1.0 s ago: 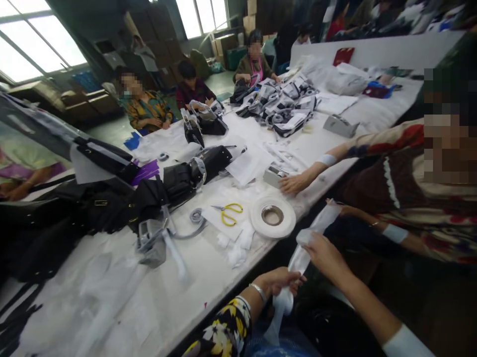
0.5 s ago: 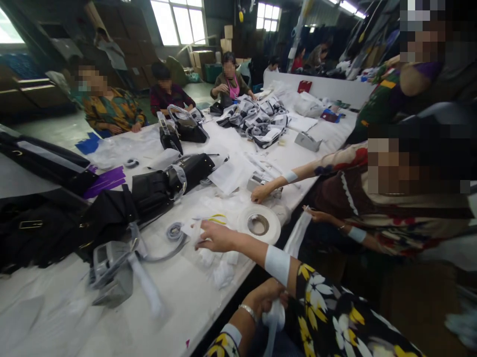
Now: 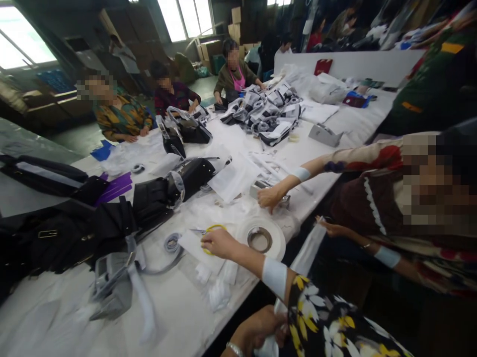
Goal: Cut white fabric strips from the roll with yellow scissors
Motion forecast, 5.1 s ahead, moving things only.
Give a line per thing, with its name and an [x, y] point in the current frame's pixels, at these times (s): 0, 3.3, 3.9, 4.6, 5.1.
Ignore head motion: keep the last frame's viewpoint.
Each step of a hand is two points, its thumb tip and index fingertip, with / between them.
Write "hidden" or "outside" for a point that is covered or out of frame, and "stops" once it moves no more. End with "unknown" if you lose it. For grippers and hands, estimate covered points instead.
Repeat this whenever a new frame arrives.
bundle of white fabric strips: [300, 266] [298, 284] [299, 300] [300, 293] [300, 292]
left hand: [293, 315]/[293, 328] [296, 305]/[294, 309] [295, 314]/[290, 325] [296, 323]/[293, 330] [296, 322]/[296, 329]
right hand: [202, 245]/[202, 242] [328, 310]/[322, 308] [302, 316]/[296, 313] [293, 317]/[294, 320] [291, 314]/[295, 326]

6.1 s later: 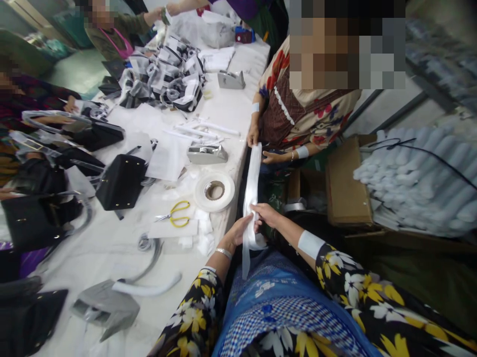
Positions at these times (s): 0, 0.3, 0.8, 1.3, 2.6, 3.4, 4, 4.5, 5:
yellow-handled scissors: [174, 215] [174, 215] [174, 215] [174, 215] [174, 211] [266, 222] [263, 219] [267, 222] [260, 218]
bundle of white fabric strips: [251, 200] [250, 204] [246, 206] [242, 201] [240, 211] [243, 203] [242, 203] [242, 204] [239, 199]
left hand: [253, 214]/[260, 219] [252, 221]/[258, 225] [249, 224]/[253, 228] [244, 221]/[252, 222] [244, 219]/[249, 222] [245, 218]/[250, 222] [242, 218]/[249, 222] stops
right hand: [248, 204]/[253, 212] [247, 204]/[250, 210] [245, 205]/[247, 210] [241, 204]/[245, 210] [183, 212]/[170, 206] [257, 226]/[256, 225] [254, 224]/[253, 225] [254, 226]/[261, 228] [249, 225]/[256, 227]

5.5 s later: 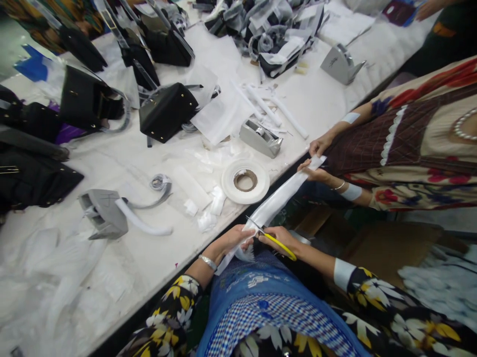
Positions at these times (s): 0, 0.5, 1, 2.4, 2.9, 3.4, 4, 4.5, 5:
yellow-handled scissors: [271, 239] [267, 235] [262, 248] hidden [174, 239] [174, 239] [174, 239] [174, 239] [168, 242]
bundle of white fabric strips: [264, 213] [261, 214] [199, 254] outside [116, 291] [135, 277] [148, 265] [132, 263] [138, 250]
left hand: [257, 231]/[255, 239] [255, 231]/[251, 238] [200, 228]/[210, 221] outside/[34, 281] [86, 262]/[89, 256] [120, 276]/[133, 265] [152, 271]/[156, 258] [133, 266]/[138, 262] [133, 259]/[133, 253]
right hand: [259, 239]/[264, 245] [255, 237]/[260, 241] [247, 256]/[252, 245] [60, 345]/[89, 316] [135, 293]/[150, 283] [160, 271]/[170, 268] [154, 265]/[158, 260] [143, 257]/[151, 251] [169, 250]/[166, 244]

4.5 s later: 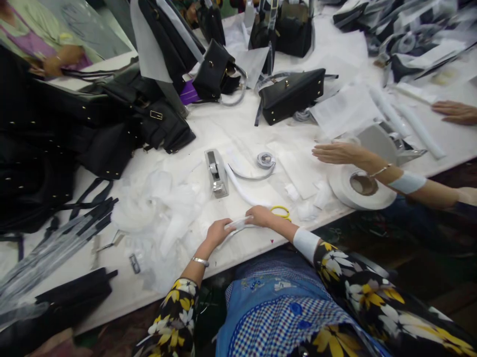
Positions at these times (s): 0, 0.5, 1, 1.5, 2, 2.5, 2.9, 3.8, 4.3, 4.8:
yellow-handled scissors: [279, 212] [270, 217] [271, 218] [282, 235] [256, 233] [261, 240] [266, 230] stops
bundle of white fabric strips: [238, 224] [241, 215] [236, 217] [237, 217] [239, 215] [238, 214] [233, 218] stops
left hand: [236, 227]/[235, 225] [232, 221]/[230, 215] [216, 222]/[217, 214] [225, 224]/[223, 217] [234, 220]/[234, 214] [236, 217]/[236, 214] [206, 233]/[201, 231] [223, 237]/[223, 238] [214, 242]/[216, 242] [215, 234]/[214, 237]
right hand: [246, 222]/[248, 219] [272, 224]/[267, 218] [278, 223]/[271, 214] [282, 241]/[278, 226] [248, 231]/[248, 229] [260, 243]/[259, 230] [272, 233]/[261, 224] [233, 242]/[236, 239] [241, 226]/[243, 227] [242, 221]/[245, 222]

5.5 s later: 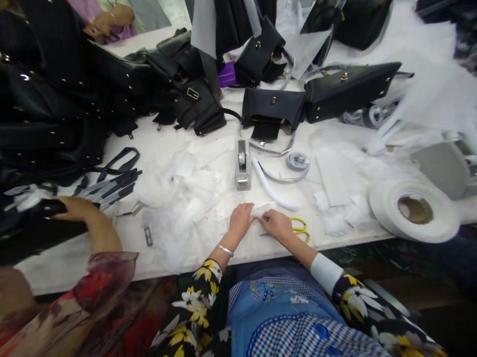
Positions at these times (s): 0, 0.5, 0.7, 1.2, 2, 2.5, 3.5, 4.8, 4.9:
yellow-handled scissors: [295, 230] [295, 230] [295, 230] [295, 230] [290, 233] [348, 265] [403, 266] [393, 252] [394, 252]
bundle of white fabric strips: [260, 211] [261, 210] [259, 209] [257, 210] [256, 216] [279, 216] [320, 231] [316, 229] [318, 228]
left hand: [257, 218]/[256, 207] [255, 215]/[254, 209] [255, 215]/[254, 209] [255, 215]/[255, 210] [263, 218]/[253, 220] [295, 218]/[283, 218] [353, 233]/[330, 231] [348, 227]/[330, 227] [351, 227]/[331, 226]
right hand: [260, 218]/[264, 221] [270, 214]/[266, 205] [264, 210]/[264, 206] [265, 211]/[264, 210] [291, 235]/[284, 227] [321, 259]/[316, 242] [357, 255]/[339, 240] [354, 248]/[338, 239] [354, 247]/[339, 240]

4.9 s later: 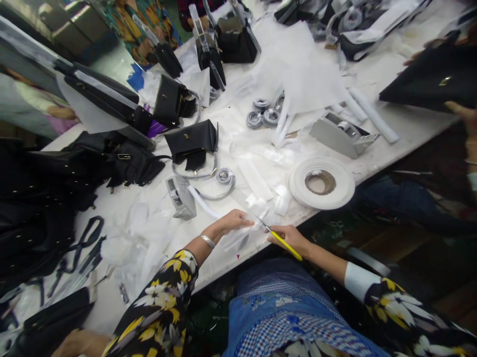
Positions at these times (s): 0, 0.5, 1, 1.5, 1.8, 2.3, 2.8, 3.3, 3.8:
yellow-handled scissors: [279, 238] [282, 237] [285, 238] [285, 237] [281, 233] [282, 233] [283, 230] [284, 236] [270, 214]
bundle of white fabric strips: [242, 233] [246, 229] [248, 230] [250, 231] [251, 232] [252, 231] [251, 228] [244, 232] [248, 240]
left hand: [256, 225]/[252, 227] [260, 224]/[255, 226] [263, 224]/[257, 227] [265, 224]/[261, 227] [266, 223]/[259, 226] [268, 223]/[259, 226] [266, 221]/[260, 224] [259, 224]/[256, 227] [257, 242]/[255, 241]
right hand: [269, 240]/[266, 235] [272, 239]/[270, 236] [274, 239]/[273, 237] [274, 237]/[273, 236] [272, 235]/[273, 233] [272, 234]/[274, 234] [273, 229]/[276, 231] [272, 236]/[270, 228] [257, 218]/[261, 208]

